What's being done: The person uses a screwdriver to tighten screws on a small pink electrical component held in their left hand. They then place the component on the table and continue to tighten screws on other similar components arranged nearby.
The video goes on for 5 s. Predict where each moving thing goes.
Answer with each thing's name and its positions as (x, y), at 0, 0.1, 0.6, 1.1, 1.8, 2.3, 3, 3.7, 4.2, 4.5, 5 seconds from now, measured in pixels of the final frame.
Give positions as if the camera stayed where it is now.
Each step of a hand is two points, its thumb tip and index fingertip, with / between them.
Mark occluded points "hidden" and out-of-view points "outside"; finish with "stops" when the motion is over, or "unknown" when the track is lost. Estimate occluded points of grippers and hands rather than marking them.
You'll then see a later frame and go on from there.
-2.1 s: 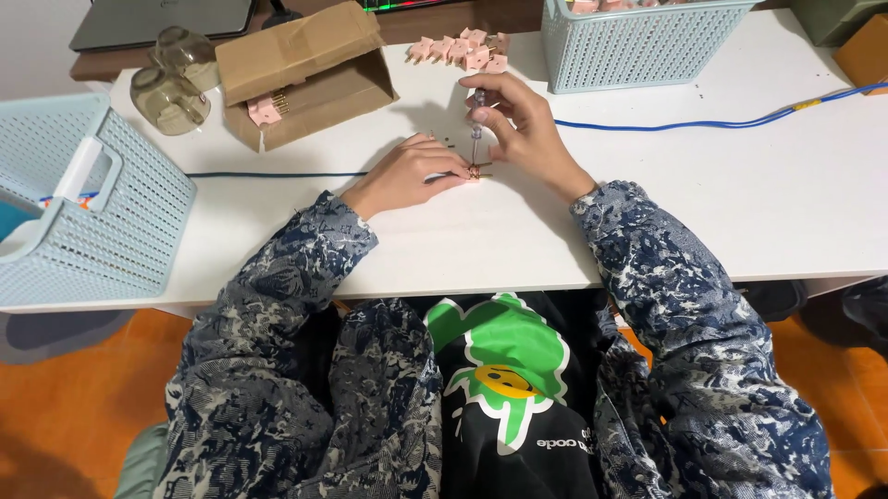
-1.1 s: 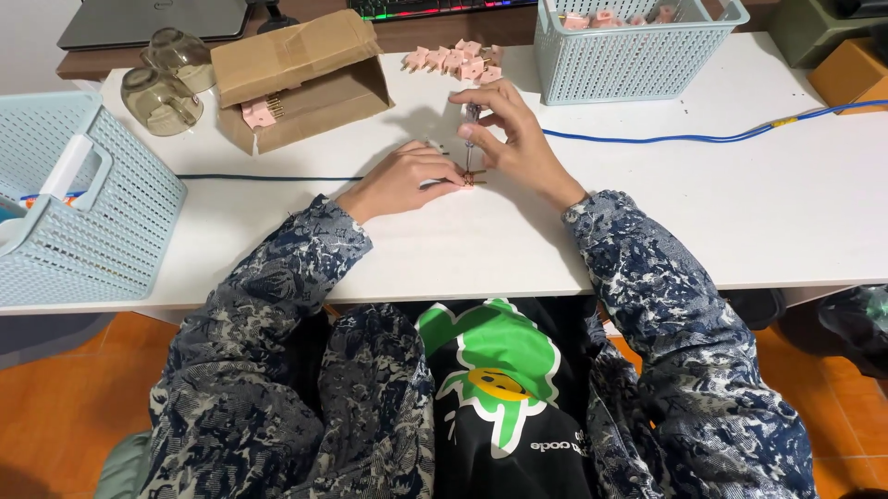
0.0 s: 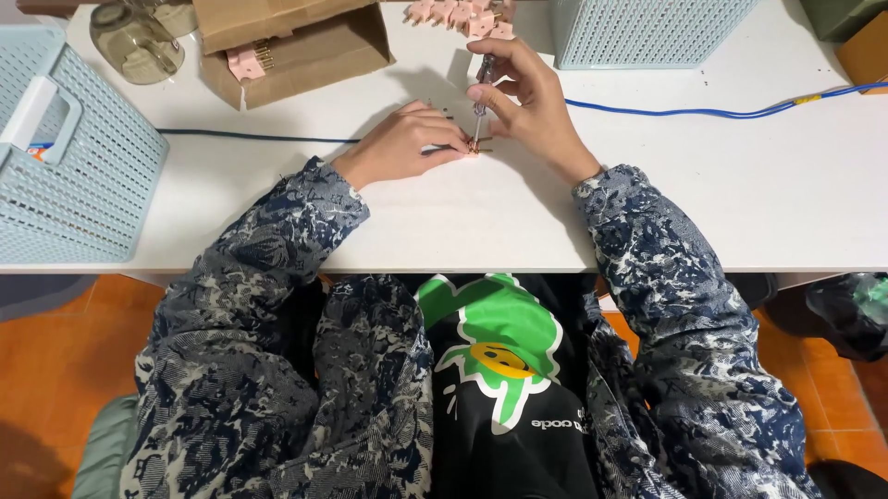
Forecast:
right hand: (470, 89)/(472, 51) (465, 93)/(470, 57) (462, 98)/(477, 62) (459, 100)/(473, 68) (457, 108)/(470, 74) (468, 99)/(458, 69) (461, 99)/(465, 68) (471, 92)/(460, 70) (480, 84)/(463, 65) stops

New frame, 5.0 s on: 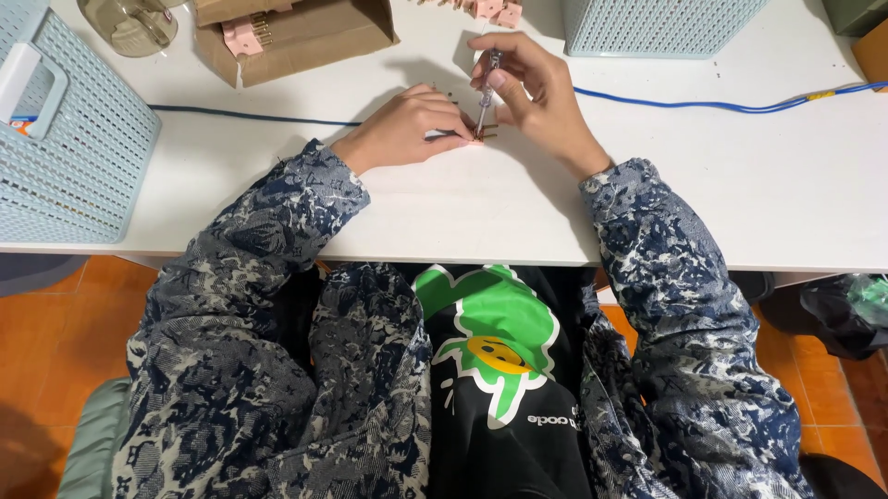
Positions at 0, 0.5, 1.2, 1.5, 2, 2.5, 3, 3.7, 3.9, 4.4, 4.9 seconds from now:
clear-handled screwdriver: (488, 89) (484, 94) (483, 93) (484, 92) (515, 44) (504, 113) stops
left hand: (471, 142)/(471, 140) (470, 143)/(468, 141) (470, 143)/(471, 143) (470, 143)/(471, 143) (470, 144)/(471, 139) (466, 142)/(466, 134) (463, 143)/(456, 125) stops
right hand: (486, 72)/(473, 46) (486, 74)/(470, 53) (478, 78)/(466, 48) (478, 76)/(467, 45) (510, 52)/(496, 14) (475, 139)/(480, 125) stops

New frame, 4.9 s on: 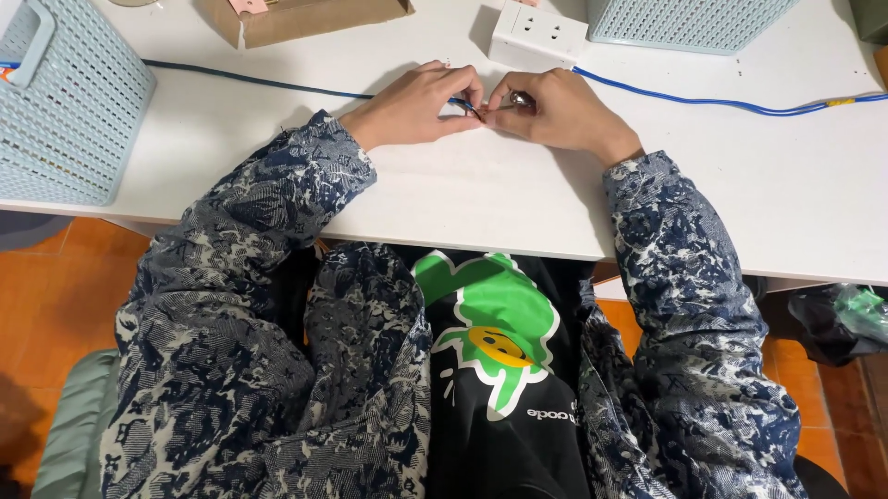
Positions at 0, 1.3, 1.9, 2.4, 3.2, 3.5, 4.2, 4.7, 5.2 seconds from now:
clear-handled screwdriver: (520, 100) (521, 93) (525, 95) (526, 95) (529, 94) (527, 96) (543, 38) (545, 24) (541, 41)
left hand: (476, 125)/(472, 104) (475, 122)/(472, 104) (474, 106)/(485, 94) (464, 98)/(477, 102) (445, 70)/(445, 52) (448, 82)/(447, 74) (494, 115)/(491, 101) (496, 120)/(486, 108) (496, 118)/(493, 107)
right hand: (491, 119)/(494, 111) (490, 104)/(495, 103) (489, 126)/(497, 107) (492, 125)/(501, 106) (497, 123)/(501, 99) (497, 125)/(500, 100) (534, 49)/(523, 3) (528, 31)/(535, 15) (543, 21)/(540, 18)

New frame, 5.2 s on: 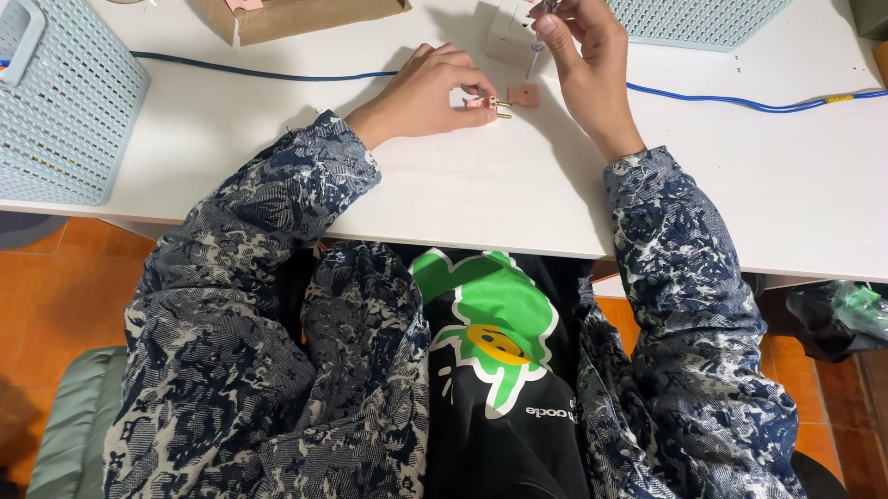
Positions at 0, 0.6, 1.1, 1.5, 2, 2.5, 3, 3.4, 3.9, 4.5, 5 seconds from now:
clear-handled screwdriver: (540, 36) (526, 49) (522, 54) (519, 53) (518, 57) (512, 60) (512, 61) (514, 55) (509, 58) (550, 67) (543, 82)
left hand: (495, 115)/(492, 104) (495, 119)/(482, 110) (494, 120)/(482, 110) (493, 121)/(482, 112) (494, 122)/(481, 113) (493, 122)/(480, 114) (494, 121)/(479, 115) (495, 120)/(481, 114) (495, 120)/(482, 114) (493, 120)/(495, 77) (485, 85)/(490, 64)
right hand: (542, 16)/(539, 14) (537, 30)/(527, 6) (534, 35)/(522, 13) (516, 41)/(522, 7) (522, 43)/(517, 3) (515, 39)/(513, 14) (508, 44)/(508, 14) (520, 33)/(508, 5) (506, 36)/(508, 15) (510, 93)/(526, 63) (523, 103)/(524, 94)

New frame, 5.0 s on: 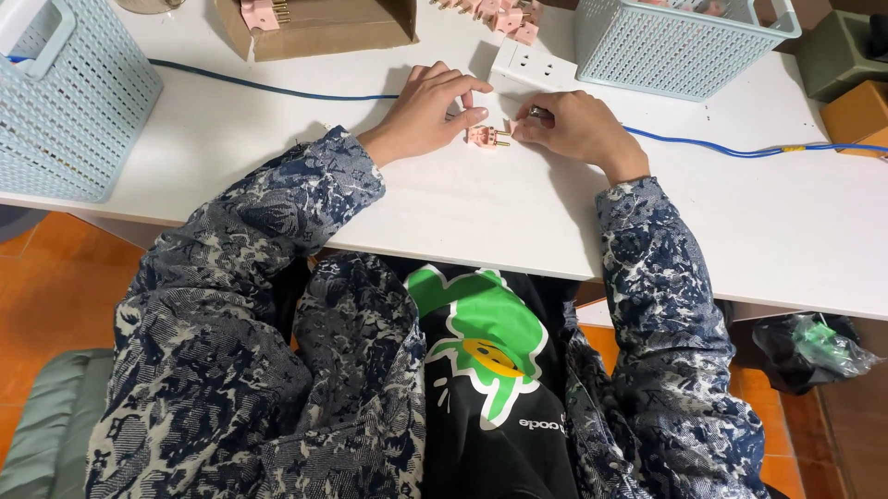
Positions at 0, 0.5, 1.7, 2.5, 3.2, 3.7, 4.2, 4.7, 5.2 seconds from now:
clear-handled screwdriver: (538, 114) (509, 127) (518, 127) (517, 129) (520, 123) (523, 117) (525, 113) (525, 97) (484, 109)
pink plug body with brass pins: (483, 136) (478, 134) (482, 134) (482, 135) (485, 125) (494, 119) (496, 116) (475, 62) (461, 47)
pink plug cover: (509, 128) (479, 129) (482, 132) (482, 133) (485, 123) (496, 117) (500, 114) (479, 61) (464, 45)
left hand: (485, 113)/(490, 94) (464, 80)/(472, 71) (465, 86)/(462, 93) (480, 97)/(474, 101) (497, 117)/(489, 115) (495, 113)/(491, 106) (493, 113)/(493, 109) (467, 74)/(478, 58) (459, 63)/(466, 37)
right hand: (519, 131)/(520, 124) (475, 142)/(484, 126) (484, 153)/(494, 125) (487, 148)/(495, 129) (488, 140)/(500, 122) (495, 130)/(503, 114) (497, 127)/(504, 110) (491, 105)/(497, 78) (467, 111)/(469, 109)

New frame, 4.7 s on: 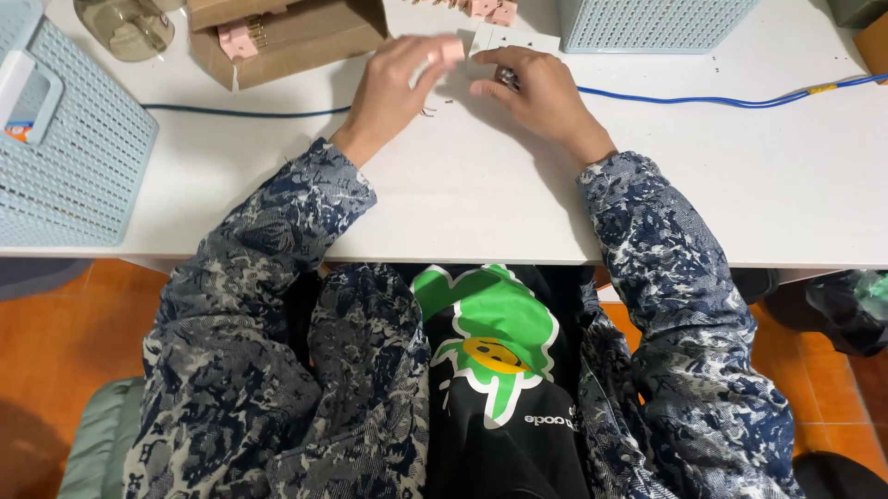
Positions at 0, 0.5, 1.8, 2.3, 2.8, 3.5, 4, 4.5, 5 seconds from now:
clear-handled screwdriver: (508, 78) (471, 96) (487, 65) (510, 53) (528, 31) (497, 18) (497, 51) (489, 53) (490, 55)
pink plug body with brass pins: (451, 50) (436, 36) (460, 54) (463, 61) (438, 42) (413, 23) (423, 27) (430, 29) (433, 31)
pink plug cover: (451, 49) (436, 35) (460, 54) (463, 61) (438, 42) (413, 23) (423, 27) (430, 29) (433, 31)
left hand: (444, 64)/(451, 46) (435, 53)/(439, 25) (449, 55)/(468, 59) (451, 60)/(467, 60) (422, 43)/(436, 50) (396, 25)/(415, 35) (407, 29)/(417, 34) (415, 33)/(430, 32) (418, 35)/(429, 33)
right hand: (473, 92)/(477, 63) (453, 100)/(456, 98) (472, 56)/(478, 53) (462, 55)/(499, 40) (509, 22)/(498, 29) (509, 30)/(512, 11) (494, 57)/(500, 49) stops

